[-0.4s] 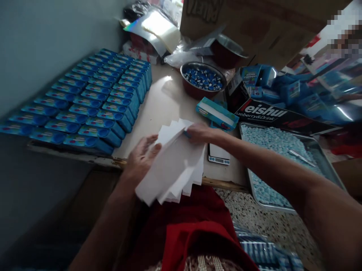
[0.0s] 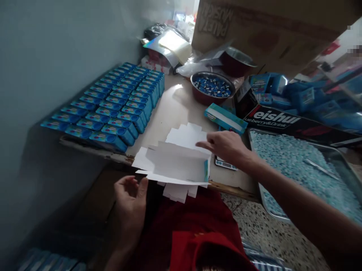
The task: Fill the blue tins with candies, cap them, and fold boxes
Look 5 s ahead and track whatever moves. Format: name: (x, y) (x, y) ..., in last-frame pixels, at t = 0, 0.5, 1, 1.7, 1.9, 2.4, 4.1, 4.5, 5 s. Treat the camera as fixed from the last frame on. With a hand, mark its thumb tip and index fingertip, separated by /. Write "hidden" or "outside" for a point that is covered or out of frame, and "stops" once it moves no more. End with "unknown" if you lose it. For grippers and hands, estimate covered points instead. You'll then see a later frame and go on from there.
white and teal cardboard box: (174, 164) (187, 174) (192, 181) (194, 182) (194, 184) (197, 188) (196, 174) (192, 155) (190, 160)
left hand: (142, 175)/(131, 175) (165, 160)/(158, 150) (178, 160)/(178, 147) (180, 154)/(182, 148) (185, 152)/(188, 149) (184, 159)/(190, 154) (175, 175)/(180, 175) (187, 162)/(183, 167) (183, 172)/(181, 170)
right hand: (194, 153)/(208, 153) (190, 151)/(184, 146) (204, 161)/(200, 156) (188, 151)/(196, 144) (189, 151)/(195, 141) (204, 163)/(196, 158) (171, 147)/(174, 151) (203, 164)/(198, 165) (197, 181)/(194, 174)

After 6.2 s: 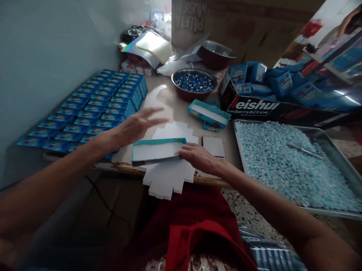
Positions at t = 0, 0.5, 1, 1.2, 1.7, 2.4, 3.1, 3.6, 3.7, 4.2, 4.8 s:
white and teal cardboard box: (159, 151) (168, 153) (168, 153) (166, 151) (207, 109) stops
white and teal cardboard box: (171, 166) (171, 166) (171, 166) (171, 166) (171, 166) (166, 152) (176, 169) (179, 169) (179, 173) (185, 174) (154, 152)
left hand: (154, 126)/(166, 127) (160, 160)/(163, 154) (162, 160)/(156, 162) (162, 160)/(156, 163) (170, 136)/(167, 123) (156, 117)/(153, 115) (160, 135)/(165, 134) (166, 134)/(163, 138) (169, 140)/(165, 134) (168, 145)/(164, 134) (130, 150)/(127, 143)
right hand: (181, 156)/(176, 157) (176, 157)/(174, 154) (169, 165)/(175, 163) (166, 163)/(174, 164) (199, 109)/(201, 104) (190, 133)/(190, 131) (181, 136)/(181, 140) (183, 132)/(181, 133) (177, 136)/(177, 137) (173, 141)/(174, 142) (179, 144)/(186, 149)

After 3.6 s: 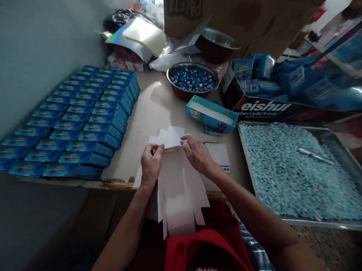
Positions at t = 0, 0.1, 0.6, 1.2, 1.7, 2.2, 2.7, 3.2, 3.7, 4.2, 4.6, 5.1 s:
white and teal cardboard box: (180, 184) (181, 189) (185, 189) (148, 169) (160, 172) (177, 199) (178, 202) (182, 206) (177, 188) (176, 169) (174, 175) (174, 168)
left hand: (163, 145)/(161, 148) (167, 150)/(162, 143) (166, 156)/(161, 144) (120, 171)/(117, 161) (138, 175)/(128, 169) (152, 167)/(156, 160) (157, 162)/(160, 163) (162, 174)/(158, 161) (148, 192)/(147, 182) (166, 176)/(163, 181) (163, 185)/(165, 184) (166, 184)/(166, 185)
right hand: (184, 142)/(181, 141) (177, 146)/(177, 145) (172, 150)/(174, 151) (179, 154)/(187, 158) (148, 152)/(153, 146) (176, 162)/(172, 162) (179, 158)/(174, 153) (170, 168)/(171, 167) unknown

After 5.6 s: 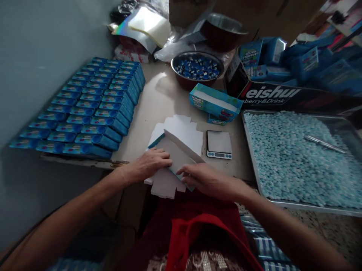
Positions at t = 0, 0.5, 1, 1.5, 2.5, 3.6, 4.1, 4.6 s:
white and teal cardboard box: (175, 157) (159, 152) (160, 153) (166, 151) (166, 151) (212, 84) stops
white and teal cardboard box: (174, 154) (174, 154) (174, 154) (174, 154) (174, 154) (171, 160) (170, 169) (179, 172)
left hand: (166, 164)/(166, 168) (151, 128)/(162, 125) (163, 165)/(162, 149) (166, 161)/(166, 153) (164, 163)/(157, 165) (170, 122)/(168, 119) (146, 125)/(155, 121) (161, 134)/(157, 130)
right hand: (184, 176)/(179, 173) (183, 154)/(174, 152) (172, 153)/(167, 147) (174, 151)/(173, 149) (168, 164)/(176, 162) (186, 135)/(195, 125) (191, 133)/(196, 128) (183, 136)/(181, 141)

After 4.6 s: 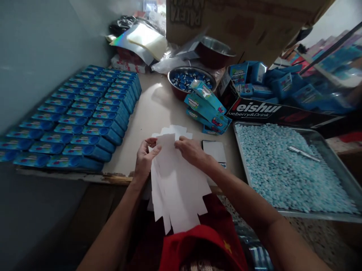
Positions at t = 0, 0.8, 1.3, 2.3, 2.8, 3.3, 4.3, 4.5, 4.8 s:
white and teal cardboard box: (176, 184) (181, 186) (178, 185) (154, 161) (162, 163) (178, 191) (190, 191) stops
left hand: (160, 146)/(155, 141) (166, 151)/(165, 142) (159, 151)/(154, 146) unknown
right hand: (181, 147)/(179, 152) (171, 148)/(174, 147) (165, 152)/(165, 154) (186, 160)/(195, 161) (161, 141)/(159, 138) (184, 159)/(179, 161) (190, 157)/(186, 149) (184, 155)/(186, 158) (177, 159)/(178, 159)

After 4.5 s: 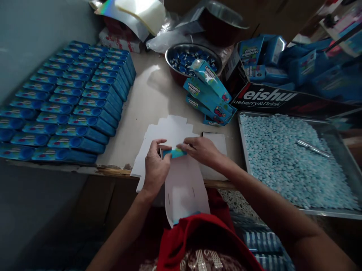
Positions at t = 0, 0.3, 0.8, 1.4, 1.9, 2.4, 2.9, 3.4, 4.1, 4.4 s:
white and teal cardboard box: (184, 187) (185, 187) (181, 175) (178, 158) (176, 156) (175, 157) (169, 160) (168, 156) stops
left hand: (170, 153)/(168, 142) (169, 156)/(165, 141) (155, 181)/(158, 174) (168, 166)/(162, 169) (162, 172)/(163, 167) (165, 167)/(158, 166) (160, 143)/(169, 142) (144, 166)/(149, 156) (159, 167)/(164, 159) (163, 164)/(157, 167)
right hand: (182, 148)/(183, 151) (174, 151)/(175, 151) (157, 147)/(161, 153) (185, 176)/(184, 175) (178, 179)/(180, 178) unknown

